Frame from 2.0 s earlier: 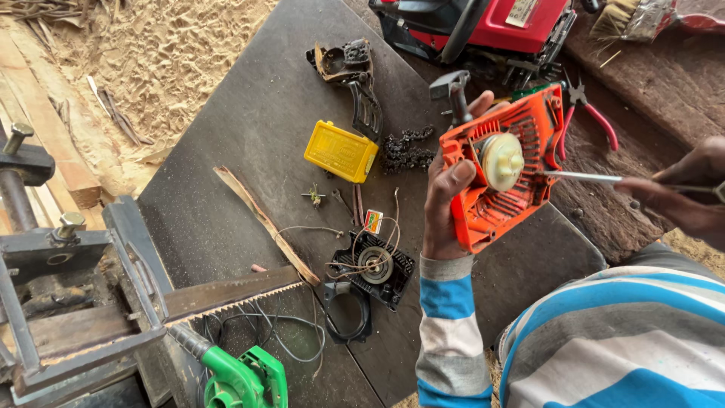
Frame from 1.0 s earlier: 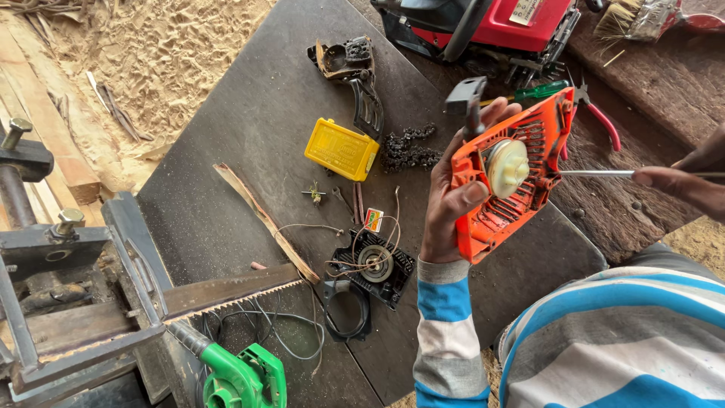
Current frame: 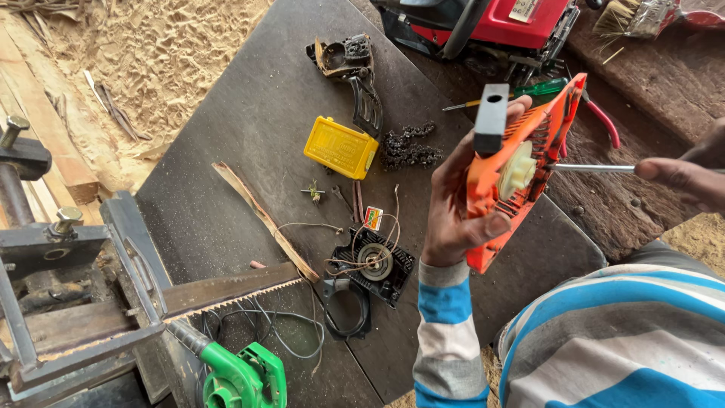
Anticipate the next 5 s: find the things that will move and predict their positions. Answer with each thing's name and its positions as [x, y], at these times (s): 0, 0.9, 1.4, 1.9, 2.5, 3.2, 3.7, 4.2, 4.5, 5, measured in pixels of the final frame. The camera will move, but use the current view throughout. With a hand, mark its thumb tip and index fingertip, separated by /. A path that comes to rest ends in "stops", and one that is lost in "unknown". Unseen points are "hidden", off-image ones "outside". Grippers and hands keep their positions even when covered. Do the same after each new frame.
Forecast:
orange recoil starter cover: [519, 176] [502, 173] [513, 168] [514, 175] [508, 168] [511, 171] [523, 167] stops
metal T-shaped screwdriver wrench: [643, 169] [638, 173] [642, 168] [641, 163] [645, 155] [631, 190] [639, 178] [647, 163] [646, 147] [644, 130]
left hand: [506, 223]/[506, 125] [497, 188]/[489, 121] [504, 182]/[493, 119] [508, 210]/[502, 129] [487, 184]/[489, 111] [511, 186]/[497, 117] [529, 187]/[512, 125] [542, 193]/[517, 126] [540, 191]/[515, 125] [535, 202]/[511, 121]
right hand: [598, 145]/[620, 168] [622, 181]/[638, 194] [624, 188]/[640, 203] [596, 139]/[619, 159] [650, 167]/[664, 187] [662, 181]/[679, 202] [663, 182]/[681, 204] [647, 180]/[666, 202] [622, 158]/[640, 181] [602, 112]/[610, 145]

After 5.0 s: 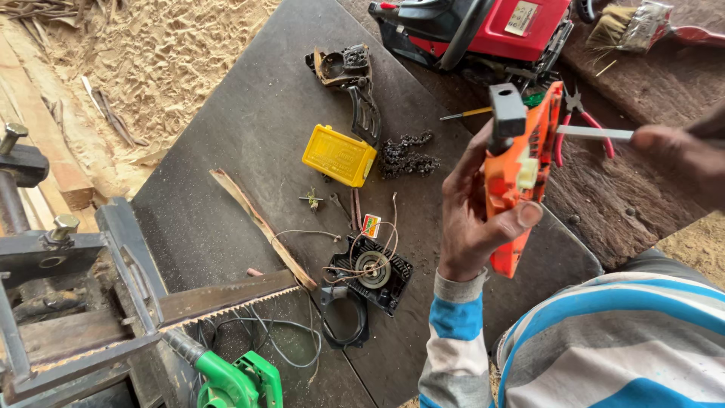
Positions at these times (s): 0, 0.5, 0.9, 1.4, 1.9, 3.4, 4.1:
orange recoil starter cover: [521, 176] [521, 179] [525, 183] [510, 177] [507, 180] [503, 173] [513, 181]
metal T-shaped screwdriver wrench: [640, 136] [638, 141] [640, 139] [621, 159] [634, 138] [627, 139] [626, 143]
left hand: [533, 207]/[509, 127] [550, 222]/[519, 136] [554, 228]/[520, 142] [537, 213]/[499, 130] [491, 200]/[485, 130] [453, 183]/[475, 126] [513, 205]/[502, 144]
right hand: [599, 119]/[607, 151] [642, 112]/[655, 119] [658, 131]/[693, 123] [630, 154]/[638, 154] [626, 151]/[623, 144] [612, 154]/[632, 148] [627, 145]/[634, 152]

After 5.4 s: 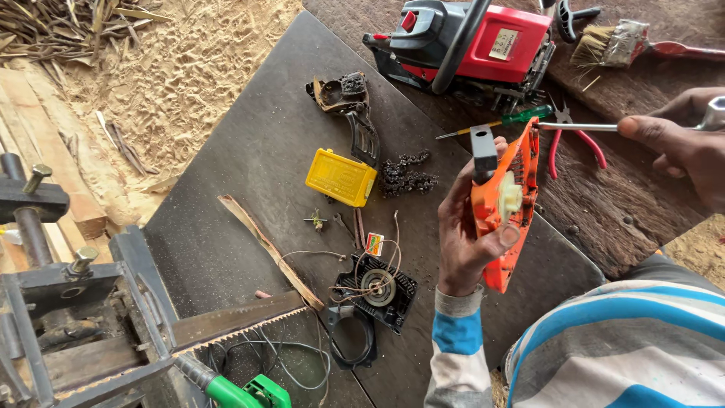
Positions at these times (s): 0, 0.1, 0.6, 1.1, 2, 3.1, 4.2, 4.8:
orange recoil starter cover: [506, 203] [507, 202] [507, 205] [504, 205] [496, 202] [487, 199] [504, 199] [490, 213]
metal T-shaped screwdriver wrench: [629, 128] [634, 128] [632, 130] [635, 126] [629, 148] [637, 134] [631, 158] [620, 158]
left hand: [512, 231]/[494, 151] [511, 229]/[498, 156] [500, 230]/[493, 153] [494, 229]/[487, 154] [466, 219]/[475, 143] [437, 211]/[463, 153] [498, 232]/[489, 149] [522, 243]/[485, 172]
right hand: [631, 129]/[651, 133] [638, 119]/[658, 127] [625, 117]/[658, 129] [635, 101]/[668, 108] [618, 149]/[639, 159] [639, 126]/[651, 136] [633, 156]/[648, 171] [610, 150]/[639, 159]

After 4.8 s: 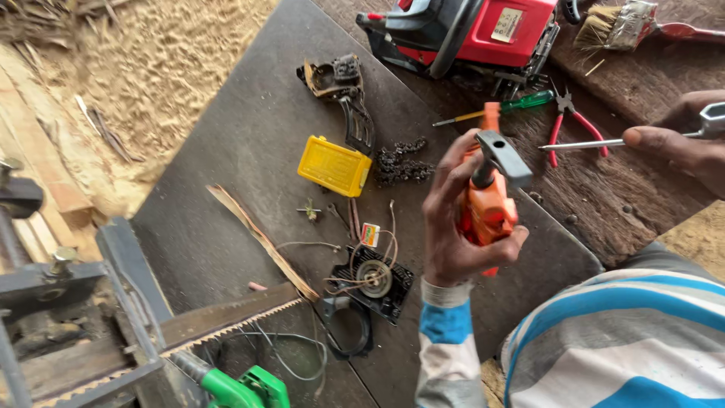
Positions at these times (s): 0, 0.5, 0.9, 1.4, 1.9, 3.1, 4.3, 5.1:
orange recoil starter cover: [489, 198] [490, 221] [479, 207] [420, 215] [426, 226] [453, 197] [454, 200] [454, 185]
metal T-shaped screwdriver wrench: [629, 142] [638, 179] [617, 179] [583, 197] [519, 174] stops
red-handled paintbrush: [643, 26] [643, 26] [643, 26] [643, 26] [643, 26] [642, 102] [521, 121] [538, 99]
left hand: [522, 230]/[486, 155] [518, 268]/[519, 204] [517, 246]/[489, 190] [409, 223]/[386, 189] [393, 261]/[390, 191] [416, 245]/[410, 185] [450, 208]/[424, 156] [466, 214]/[432, 152]
right hand: [613, 134]/[642, 144] [614, 128]/[616, 143] [637, 178]/[636, 170] [615, 206]/[611, 191] [600, 138]/[611, 120] [579, 87]/[582, 95] [516, 143]/[505, 121] [511, 145]/[508, 134]

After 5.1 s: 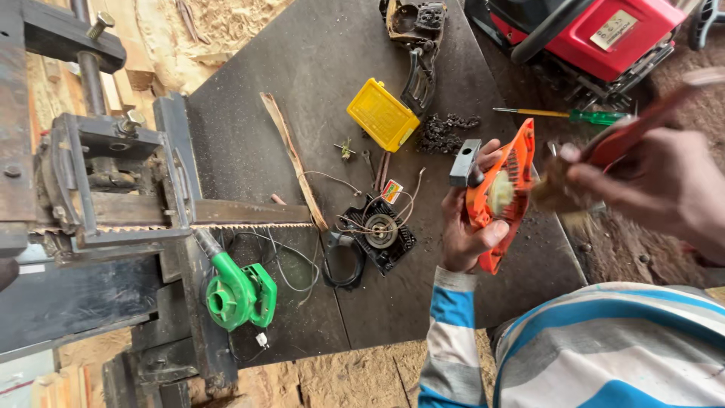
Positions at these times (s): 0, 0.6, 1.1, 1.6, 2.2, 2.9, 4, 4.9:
orange recoil starter cover: [502, 195] [494, 194] [498, 184] [498, 181] [490, 189] [509, 197] [507, 193] [505, 185]
red-handled paintbrush: [612, 147] [583, 206] [571, 204] [588, 194] [563, 178] [571, 183] [578, 171] [595, 155]
left hand: [503, 223]/[495, 159] [485, 223]/[483, 151] [484, 226]/[480, 154] [463, 217]/[475, 158] [427, 219]/[467, 149] [462, 202]/[477, 155] [484, 219]/[484, 143] [487, 218]/[481, 137]
right hand: [567, 178]/[568, 167] [562, 227]/[561, 204] [535, 228]/[530, 217] [570, 212]/[569, 195] [540, 201]/[548, 184] [550, 164]/[555, 143] [551, 199]/[554, 172] [564, 182]/[570, 162]

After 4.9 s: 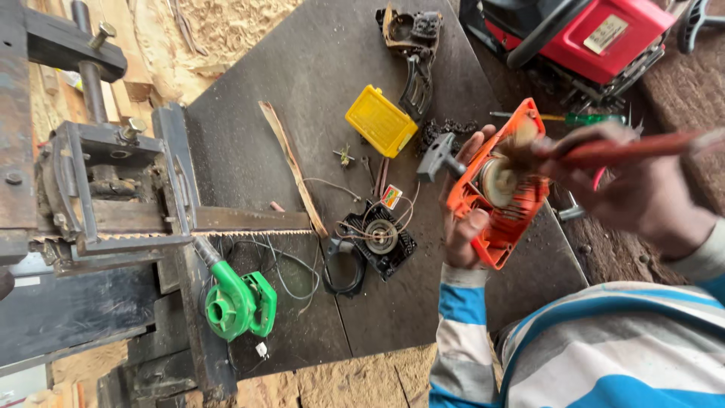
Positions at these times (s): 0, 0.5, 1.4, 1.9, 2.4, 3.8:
orange recoil starter cover: [502, 184] [498, 189] [417, 218] [427, 226] [459, 222] [480, 224]
metal T-shaped screwdriver wrench: [571, 206] [571, 206] [571, 206] [546, 211] [589, 186] [479, 195]
red-handled paintbrush: [589, 154] [595, 144] [661, 166] [634, 174] stops
left hand: [485, 215]/[477, 139] [496, 215]/[482, 151] [362, 244]/[380, 192] [375, 249]/[397, 190] [396, 228]/[442, 185] [393, 197]/[441, 174]
right hand: [560, 181]/[565, 162] [564, 155]/[571, 140] [613, 196]/[619, 171] [577, 209]/[588, 197] [610, 173]/[609, 176] [569, 147]/[556, 149]

